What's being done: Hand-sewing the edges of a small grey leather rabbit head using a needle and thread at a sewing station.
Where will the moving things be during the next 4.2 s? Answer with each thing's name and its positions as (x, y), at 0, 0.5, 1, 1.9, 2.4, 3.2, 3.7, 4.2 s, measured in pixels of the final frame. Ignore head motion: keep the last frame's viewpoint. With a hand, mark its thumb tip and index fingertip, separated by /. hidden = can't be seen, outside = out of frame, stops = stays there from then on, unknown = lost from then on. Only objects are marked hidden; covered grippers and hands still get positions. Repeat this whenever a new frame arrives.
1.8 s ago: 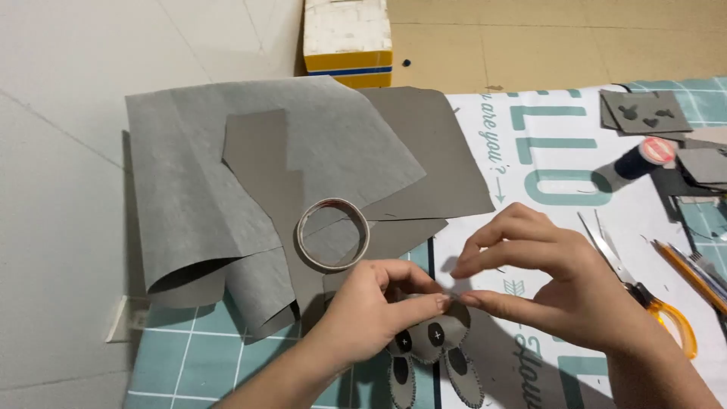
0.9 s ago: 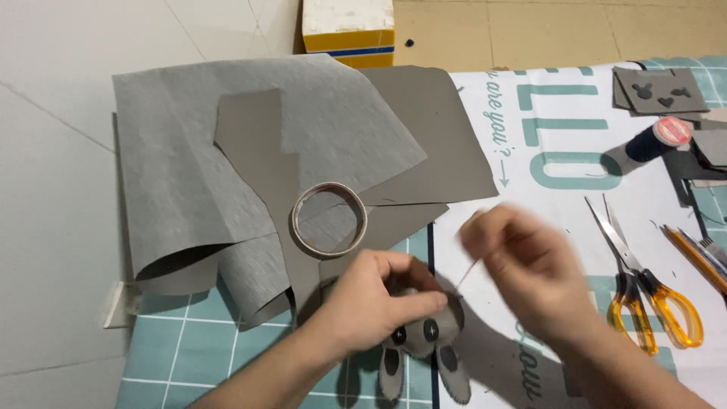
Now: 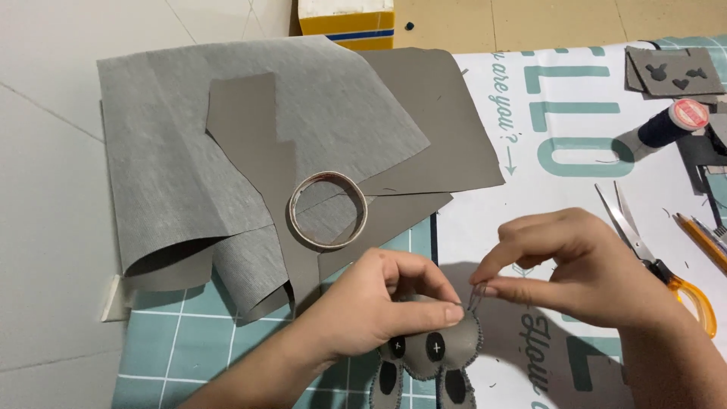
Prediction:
grey leather rabbit head: (432, 343) (432, 351) (435, 353) (458, 276) (445, 283) (431, 277) stops
sewing needle with dark thread: (473, 298) (488, 279) (502, 258) (486, 287) (457, 248) (447, 232) (450, 237) (446, 232)
left hand: (461, 312)/(455, 312) (465, 323)/(455, 322) (464, 325)/(455, 322) (445, 285)/(449, 276) (449, 273)/(444, 243) (428, 242)/(445, 252) (428, 254)/(438, 254) (428, 247)/(439, 250)
right hand: (483, 288)/(479, 287) (504, 245)/(501, 254) (526, 207)/(526, 217) (505, 266)/(497, 266) (463, 280)/(471, 294) (458, 249)/(458, 265) (457, 255)/(453, 258) (452, 249)/(458, 257)

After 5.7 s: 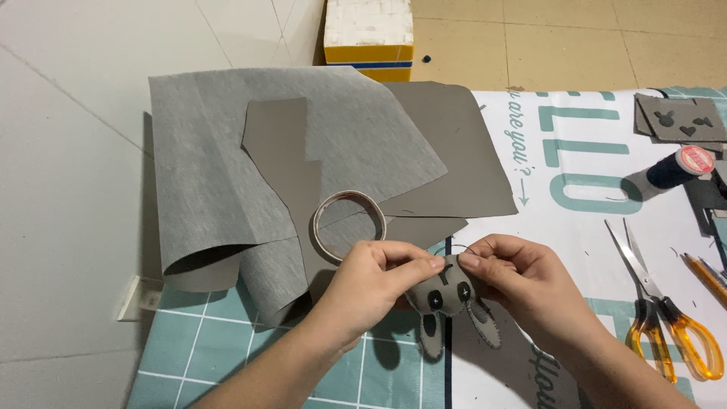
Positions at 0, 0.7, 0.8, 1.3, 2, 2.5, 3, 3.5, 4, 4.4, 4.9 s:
grey leather rabbit head: (446, 292) (442, 290) (442, 295) (439, 302) (480, 289) (485, 290) (485, 292) (468, 318) (462, 334) (465, 337) (448, 324)
sewing needle with dark thread: (460, 247) (457, 254) (457, 258) (494, 275) (563, 306) (518, 326) (505, 321) (498, 316) (489, 309) (484, 305) (465, 281)
left hand: (443, 260)/(447, 273) (440, 263)/(438, 275) (438, 270)/(437, 279) (448, 286)/(449, 281) (476, 293)/(473, 284) (468, 296)/(474, 310) (472, 306)/(477, 311) (478, 303)/(480, 302) (469, 309)/(468, 309) (474, 311)/(468, 309) (463, 291)/(458, 290)
right hand: (463, 257)/(471, 277) (462, 264)/(466, 278) (459, 271)/(462, 281) (545, 232)/(524, 213) (577, 274)/(561, 294) (568, 290)/(535, 307) (564, 287)/(519, 303) (528, 288)/(509, 306) (501, 299)/(498, 306) (497, 299)/(495, 312) (483, 293)/(471, 291)

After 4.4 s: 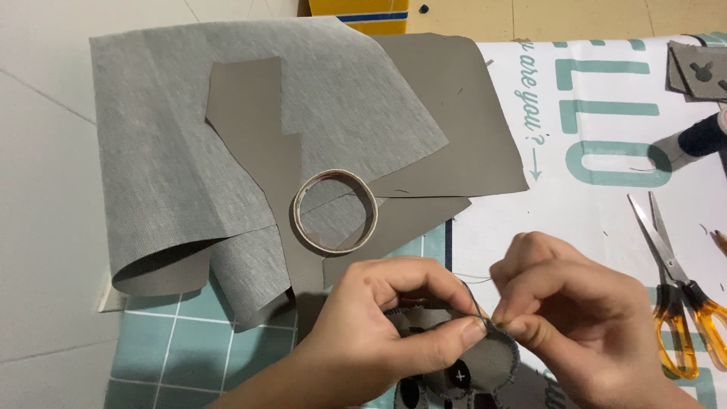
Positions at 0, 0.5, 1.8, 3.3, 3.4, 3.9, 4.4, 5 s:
grey leather rabbit head: (466, 360) (445, 342) (442, 319) (430, 330) (430, 330) (435, 323) (438, 313) (426, 310)
sewing needle with dark thread: (490, 319) (466, 285) (454, 272) (477, 292) (480, 295) (490, 228) (489, 222) (452, 274)
left hand: (477, 328)/(470, 324) (464, 303)/(458, 300) (458, 285)/(454, 285) (456, 300)/(442, 300) (452, 301)/(441, 298) (457, 294)/(455, 294) (463, 280)/(455, 279) (447, 275)/(441, 278)
right hand: (507, 315)/(503, 327) (488, 301)/(473, 298) (499, 274)/(476, 265) (507, 283)/(504, 287) (508, 293)/(507, 295) (527, 205)/(518, 217) (509, 219)/(510, 203) (460, 292)/(454, 283)

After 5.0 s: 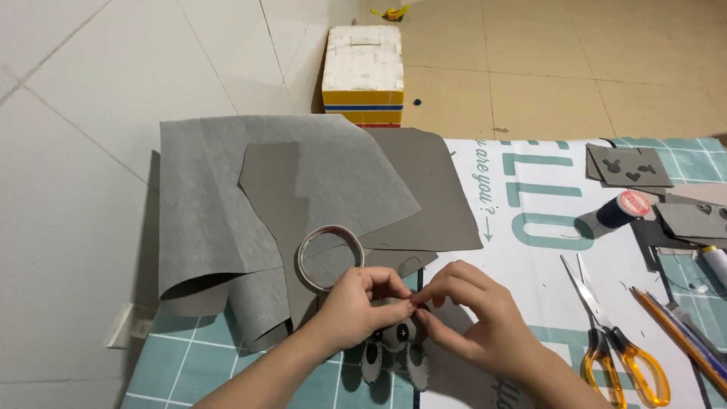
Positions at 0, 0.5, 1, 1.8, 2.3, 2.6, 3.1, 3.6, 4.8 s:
grey leather rabbit head: (398, 333) (400, 331) (401, 327) (407, 347) (405, 346) (403, 334) (405, 298) (408, 296) (420, 307)
sewing needle with dark thread: (412, 298) (420, 291) (421, 290) (484, 291) (508, 291) (500, 292) hidden hidden hidden
left hand: (414, 305)/(409, 307) (421, 304)/(407, 308) (418, 302)/(410, 303) (426, 327)/(429, 324) (423, 328)/(427, 324) (420, 314)/(423, 314) (405, 275)/(417, 267) (409, 289)/(413, 273) (424, 317)/(435, 294)
right hand: (418, 311)/(413, 304) (429, 294)/(428, 303) (429, 289)/(427, 292) (535, 262)/(562, 224) (588, 235)/(608, 228) (541, 233)/(550, 225) (436, 294)/(440, 307) (429, 293)/(436, 299) (423, 318)/(419, 287)

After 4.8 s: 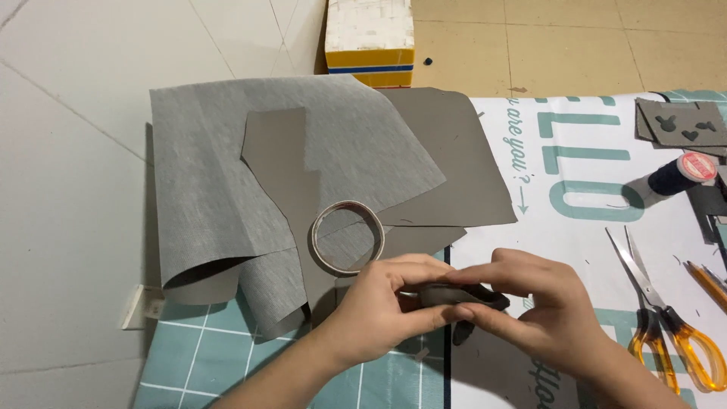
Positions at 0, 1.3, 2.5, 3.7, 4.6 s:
grey leather rabbit head: (457, 299) (452, 294) (444, 292) (441, 285) (446, 265)
left hand: (464, 313)/(473, 283) (455, 295)/(458, 269) (445, 266)/(453, 273) (440, 269)/(436, 269) (448, 272)/(449, 283)
right hand: (459, 310)/(454, 275) (463, 292)/(462, 280) (459, 265)/(468, 281) (457, 265)/(476, 289) (464, 264)/(452, 281)

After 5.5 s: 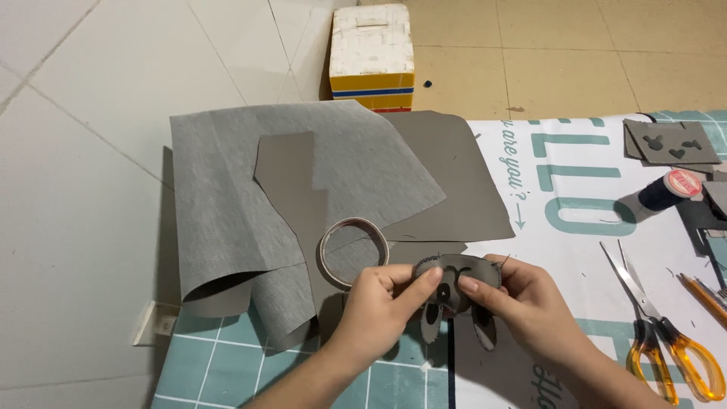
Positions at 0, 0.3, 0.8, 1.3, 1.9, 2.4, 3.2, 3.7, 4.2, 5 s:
grey leather rabbit head: (457, 282) (452, 281) (453, 294) (444, 306) (445, 302) (446, 313) (446, 311) (447, 310) (441, 307) (435, 311)
sewing needle with dark thread: (504, 260) (496, 260) (491, 265) hidden hidden hidden hidden (480, 286) hidden hidden
left hand: (438, 270)/(410, 309) (449, 281)/(451, 280) (449, 283)/(449, 277) (444, 286)/(440, 291) (455, 297)/(453, 289) (462, 313)/(464, 296) (460, 306)/(457, 298) (463, 309)/(463, 299) (452, 290)/(448, 294) (449, 288)/(449, 292)
right hand: (461, 280)/(462, 297) (461, 283)/(468, 302) (459, 293)/(458, 309) (460, 294)/(475, 311) (473, 296)/(471, 250) (465, 328)/(452, 289) (477, 314)/(460, 310) (476, 301)/(477, 307) (467, 298)/(472, 306) (464, 296)/(461, 301)

